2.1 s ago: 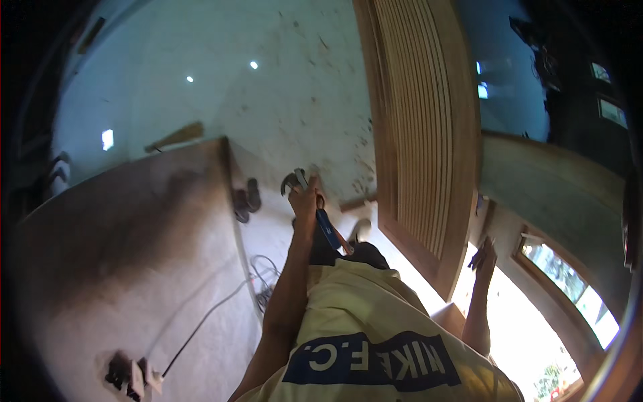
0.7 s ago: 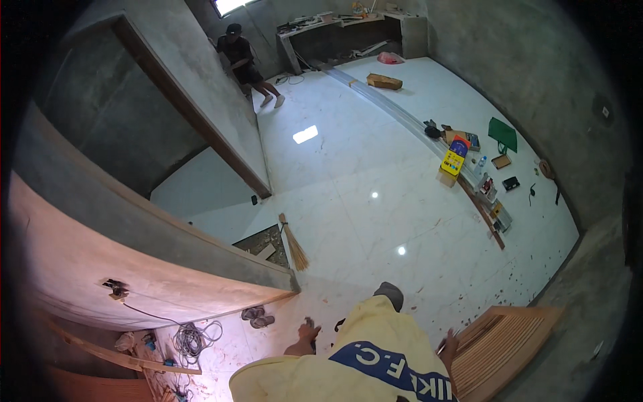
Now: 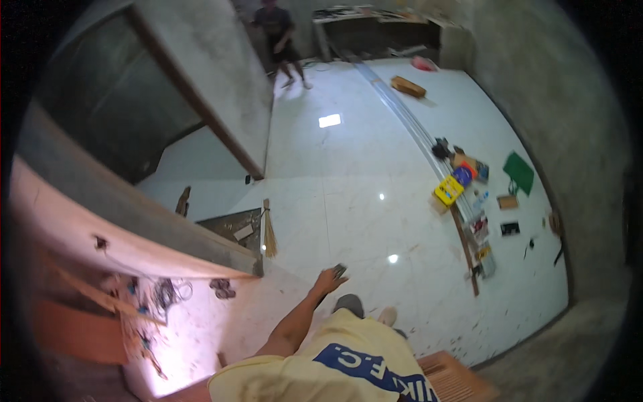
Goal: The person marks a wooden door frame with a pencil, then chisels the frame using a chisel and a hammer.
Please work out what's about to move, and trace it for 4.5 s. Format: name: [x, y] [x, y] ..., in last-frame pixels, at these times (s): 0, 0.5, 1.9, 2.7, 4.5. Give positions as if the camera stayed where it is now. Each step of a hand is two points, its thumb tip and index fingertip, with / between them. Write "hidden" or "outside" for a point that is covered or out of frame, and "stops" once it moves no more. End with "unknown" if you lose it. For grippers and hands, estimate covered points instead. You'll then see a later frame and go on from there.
claw hammer with wooden handle: [332, 280] [311, 391] [249, 381] [206, 377] outside
blue-handled chisel: [337, 273] hidden hidden [206, 375] outside
small metal hinge: hidden [464, 274] [197, 296] [145, 330] outside
left hand: [349, 274]/[343, 264] [308, 373]/[300, 374] [240, 373]/[246, 379] [198, 378]/[207, 381] outside
right hand: [416, 355]/[416, 362] [458, 272]/[459, 280] [217, 296]/[226, 286] [166, 323]/[166, 317] outside

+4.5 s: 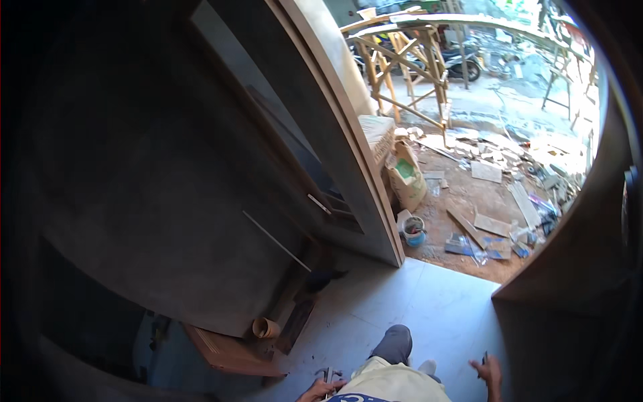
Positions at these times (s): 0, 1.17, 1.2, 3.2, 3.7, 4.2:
claw hammer with wooden handle: [325, 383] [414, 283] [416, 278] [421, 306] [439, 244] [453, 232]
blue-handled chisel: [330, 382] [412, 270] [417, 266] [419, 299] [424, 249] [427, 237]
small metal hinge: [485, 359] hidden hidden [380, 276] stops
left hand: [343, 374]/[342, 379] [390, 261]/[391, 264] [395, 254]/[396, 258] [405, 296]/[413, 298] [422, 248]/[427, 249] [418, 230]/[421, 228]
right hand: [469, 361]/[481, 367] [415, 260]/[413, 271] [416, 256]/[415, 268] [422, 296]/[430, 303] [433, 251]/[443, 254] [441, 241]/[446, 246]

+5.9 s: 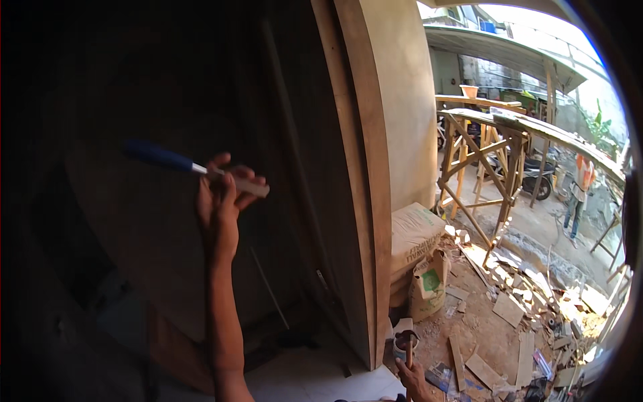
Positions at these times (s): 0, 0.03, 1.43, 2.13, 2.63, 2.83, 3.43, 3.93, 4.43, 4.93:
claw hammer with wooden handle: [409, 359] [408, 355] [420, 342] [421, 332] [426, 341] [452, 305] [470, 247] [469, 248] [479, 252] [456, 293]
blue-handled chisel: [198, 169] [190, 150] outside outside outside [359, 54] [393, 189] [389, 190] [401, 196] [261, 56]
left hand: [233, 180]/[234, 162] [220, 149]/[225, 132] outside outside outside [376, 58]/[376, 64] [413, 202]/[415, 204] [403, 199]/[408, 202] [396, 200]/[409, 206] [290, 67]/[305, 69]
right hand: [396, 357]/[402, 369] [396, 355]/[403, 366] [390, 347]/[391, 349] [390, 342]/[394, 349] [410, 338]/[412, 350] [435, 301]/[432, 314] [434, 257]/[428, 255] [430, 259]/[426, 255] [427, 272]/[429, 260] [430, 293]/[428, 292]

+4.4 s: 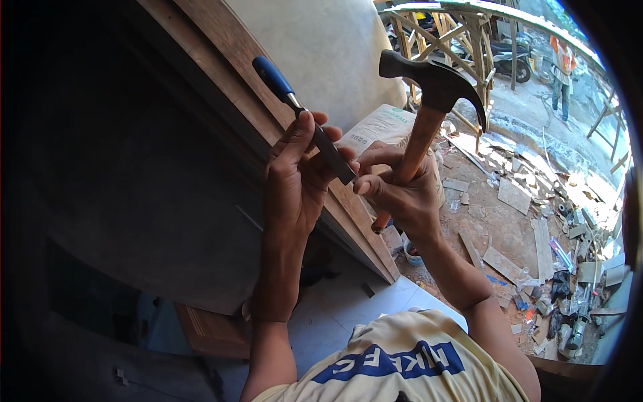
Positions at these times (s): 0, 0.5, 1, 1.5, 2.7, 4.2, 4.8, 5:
claw hammer with wooden handle: [419, 141] [428, 193] [415, 239] [404, 238] [399, 243] [392, 243] [397, 159] [388, 34]
blue-handled chisel: [298, 109] [110, 76] hidden hidden hidden hidden hidden hidden
left hand: [290, 115]/[316, 114] [132, 67]/[151, 55] unknown
right hand: [354, 181]/[355, 166] [396, 198]/[395, 197] [398, 241]/[400, 244] [395, 248]/[395, 253] [395, 256]/[392, 259] [383, 253]/[384, 259] [399, 156]/[392, 164] [387, 39]/[374, 35]

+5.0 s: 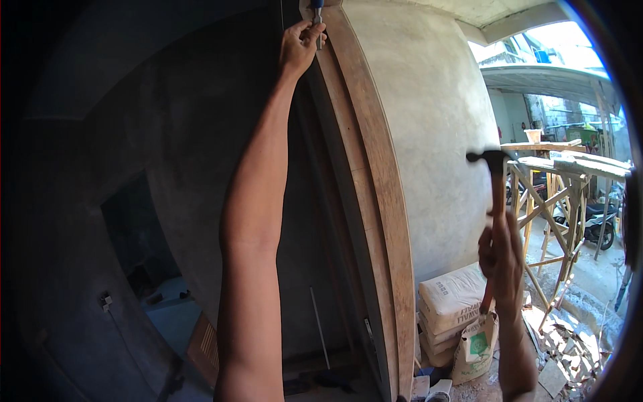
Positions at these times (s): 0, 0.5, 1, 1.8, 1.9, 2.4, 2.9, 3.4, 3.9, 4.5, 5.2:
claw hammer with wooden handle: [498, 216] [441, 19] [447, 30] [484, 63] [476, 65] [469, 76] [461, 79] [474, 24] [443, 26] [462, 203] [484, 283]
blue-handled chisel: [318, 18] [321, 14] [320, 14] [321, 8] [315, 10] [316, 17] [315, 20] [321, 13] [320, 16] [287, 9] [302, 20]
left hand: [326, 23]/[324, 26] [331, 23]/[326, 32] [330, 22]/[325, 30] [321, 25]/[318, 29] [324, 19]/[323, 24] [323, 21]/[322, 25] [320, 20]/[319, 24] [328, 23]/[324, 28] [329, 23]/[326, 28] [296, 22]/[297, 22] [291, 19]/[292, 20]
right hand: [495, 222]/[488, 212] [439, 7]/[428, 3] outside outside [467, 3]/[456, 1] [462, 49]/[458, 29] [452, 47]/[447, 32] outside outside [463, 229]/[471, 185] [484, 301]/[487, 269]

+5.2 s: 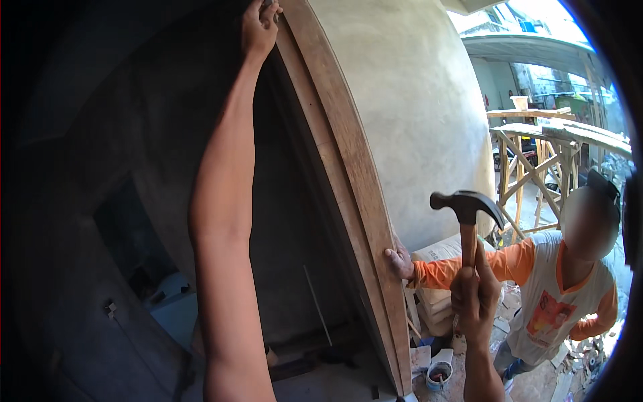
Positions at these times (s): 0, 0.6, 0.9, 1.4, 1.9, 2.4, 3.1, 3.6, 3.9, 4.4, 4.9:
claw hammer with wooden handle: [468, 251] [459, 263] [452, 264] [442, 267] [439, 216] outside [494, 32] [477, 222] [462, 251] [445, 273] [440, 275]
blue-handled chisel: [268, 5] [279, 6] [283, 9] [282, 10] [287, 6] outside [251, 11] [265, 34] [258, 34] [297, 40] [295, 45]
left hand: [257, 6]/[258, 6] [289, 0]/[288, 6] [284, 4]/[282, 10] [287, 3]/[283, 10] outside [299, 3]/[297, 6] [274, 9]/[276, 10] [287, 18]/[286, 18] [253, 29]/[252, 25] [308, 51]/[308, 51] [310, 53]/[305, 53]
right hand: [469, 270]/[472, 237] [460, 278]/[463, 248] [454, 280]/[456, 250] [444, 278]/[449, 247] [443, 227]/[444, 194] outside [478, 10]/outside [481, 243]/[486, 200] [466, 264]/[469, 226] [448, 283]/[454, 250] [441, 286]/[443, 256]

